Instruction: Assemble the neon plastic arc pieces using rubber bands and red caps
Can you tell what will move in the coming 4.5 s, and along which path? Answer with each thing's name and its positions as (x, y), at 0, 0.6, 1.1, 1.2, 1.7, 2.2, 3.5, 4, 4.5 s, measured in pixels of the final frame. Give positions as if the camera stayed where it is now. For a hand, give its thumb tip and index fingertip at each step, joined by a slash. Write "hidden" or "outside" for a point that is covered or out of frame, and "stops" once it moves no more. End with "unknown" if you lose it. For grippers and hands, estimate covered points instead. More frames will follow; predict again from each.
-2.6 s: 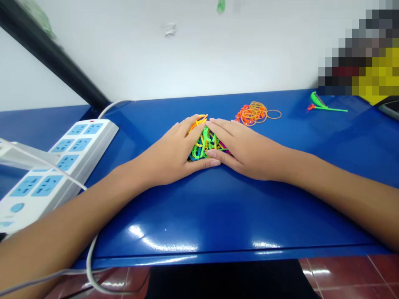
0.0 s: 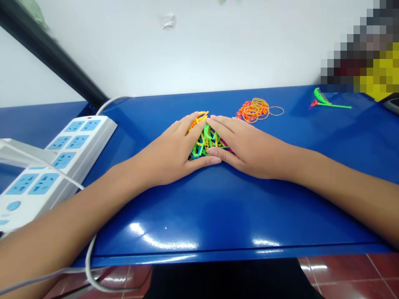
green plastic arc piece: (206, 135) (209, 131) (221, 112) (222, 112) (201, 137) (206, 146) (204, 120) (212, 110) (211, 105)
left hand: (220, 162)/(218, 121) (222, 162)/(217, 123) (224, 148)/(223, 112) (223, 146)/(225, 118) (195, 122)/(215, 121) (199, 123)/(223, 108) (212, 112)/(208, 130) (205, 123)/(213, 117) (202, 116)/(205, 115)
right hand: (210, 154)/(201, 127) (217, 127)/(212, 128) (236, 104)/(221, 100) (237, 103)/(222, 100) (229, 127)/(202, 127) (204, 124)/(198, 118) (219, 138)/(200, 124) (222, 114)/(219, 117) (221, 115)/(219, 110)

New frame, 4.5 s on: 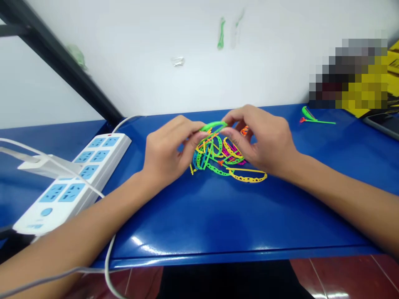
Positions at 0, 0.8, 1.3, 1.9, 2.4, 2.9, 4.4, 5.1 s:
green plastic arc piece: (213, 127) (195, 124) (197, 131) (195, 160) (202, 141) (201, 142) (209, 140) (208, 136)
left hand: (206, 136)/(208, 134) (205, 130)/(195, 129) (202, 134)/(199, 132) (214, 137)/(209, 162) (206, 127)/(199, 135) (205, 135)/(204, 134) (211, 142)/(207, 141) (213, 143)/(211, 139)
right hand: (221, 134)/(219, 129) (216, 142)/(220, 145) (222, 132)/(222, 134) (225, 142)/(220, 148) (249, 115)/(253, 121) (236, 131)/(236, 133) (219, 127)/(223, 127) (216, 135)/(220, 133)

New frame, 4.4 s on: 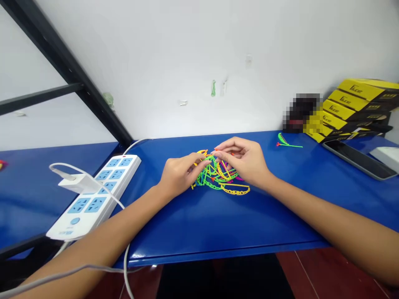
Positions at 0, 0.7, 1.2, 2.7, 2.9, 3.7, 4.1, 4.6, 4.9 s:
green plastic arc piece: (206, 160) (206, 158) (208, 157) (199, 152) (201, 152) (214, 147) (215, 148) (217, 152) (217, 152)
small red cap: (214, 153) (212, 151) (215, 148) (204, 142) (207, 144) (222, 139) (223, 140) (225, 145) (225, 145)
left hand: (208, 162)/(205, 161) (209, 163)/(208, 159) (208, 162)/(208, 156) (200, 153)/(198, 154) (203, 155)/(200, 155) (218, 150)/(215, 147) (217, 152)/(215, 147) (219, 155)/(218, 151) (218, 155)/(217, 151)
right hand: (213, 153)/(216, 152) (211, 158)/(214, 156) (215, 152)/(219, 152) (237, 146)/(237, 147) (234, 151)/(234, 154) (231, 149)/(234, 154) (231, 151)/(235, 153) (235, 145)/(234, 144) (239, 145)/(240, 147)

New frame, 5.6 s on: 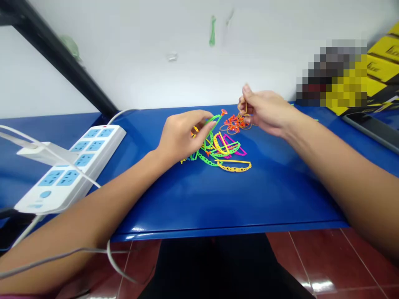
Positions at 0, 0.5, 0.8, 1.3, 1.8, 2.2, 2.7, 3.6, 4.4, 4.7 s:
green plastic arc piece: (213, 122) (213, 122) (205, 114) (215, 120) (217, 123) (214, 120) (217, 120) (214, 117) (215, 118) (216, 120)
small red cap: (224, 112) (223, 113) (213, 100) (225, 117) (228, 120) (229, 114) (228, 114) (228, 107) (228, 109) (228, 111)
tan rubber band: (246, 109) (235, 114) (221, 116) (215, 119) hidden hidden hidden (221, 111) (221, 111) hidden
left hand: (215, 127)/(213, 124) (215, 126)/(212, 123) (208, 116)/(206, 113) (213, 126)/(215, 122) (213, 126)/(221, 122) (212, 125)/(221, 117) (210, 122)/(216, 119) (208, 122)/(218, 108) (207, 120)/(220, 111) (210, 123)/(224, 112)
right hand: (238, 82)/(244, 109) (227, 96)/(237, 115) (221, 111)/(215, 118) (212, 128)/(213, 122) (211, 131)/(214, 126) (212, 124)/(213, 121) (211, 129)/(211, 124) (216, 117)/(207, 114) (217, 120)/(215, 111) (214, 122)/(215, 116)

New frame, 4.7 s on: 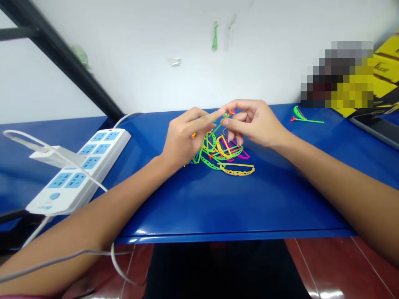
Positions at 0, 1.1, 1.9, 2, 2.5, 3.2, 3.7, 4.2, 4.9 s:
green plastic arc piece: (219, 122) (212, 115) (212, 117) (212, 116) (210, 118) (198, 106) (200, 111) (201, 111) (171, 116)
small red cap: (231, 112) (219, 106) (222, 111) (222, 110) (221, 112) (194, 86) (198, 91) (199, 94) hidden
left hand: (213, 124)/(227, 114) (213, 123)/(210, 123) (211, 124)/(210, 124) (211, 124)/(210, 124) (210, 124)/(210, 124) (204, 107)/(198, 112) (206, 110)/(202, 116) (208, 112)/(201, 117) (186, 115)/(181, 121)
right hand: (217, 124)/(218, 118) (214, 126)/(216, 122) (214, 123)/(212, 115) (213, 123)/(212, 115) (213, 125)/(210, 115) (213, 126)/(203, 115) (212, 129)/(207, 113) (218, 111)/(214, 120) (220, 131)/(237, 136)

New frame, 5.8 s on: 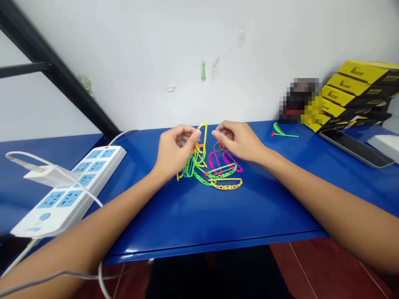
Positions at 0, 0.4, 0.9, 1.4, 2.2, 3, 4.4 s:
yellow plastic arc piece: (202, 135) (210, 147) (209, 149) (208, 149) (208, 147) (204, 147) (204, 141)
small red cap: hidden hidden (219, 141) (218, 141) (218, 140) (208, 135) (210, 130)
left hand: (205, 135)/(202, 137) (210, 145)/(210, 141) (209, 146)/(207, 148) (210, 147)/(206, 149) (209, 147)/(206, 149) (209, 144)/(207, 145) (207, 139)/(201, 141)
right hand: (209, 139)/(213, 142) (221, 140)/(222, 141) (221, 140)/(224, 143) (221, 139)/(223, 141) (217, 134)/(216, 136) (207, 136)/(209, 135) (204, 132)/(210, 132)

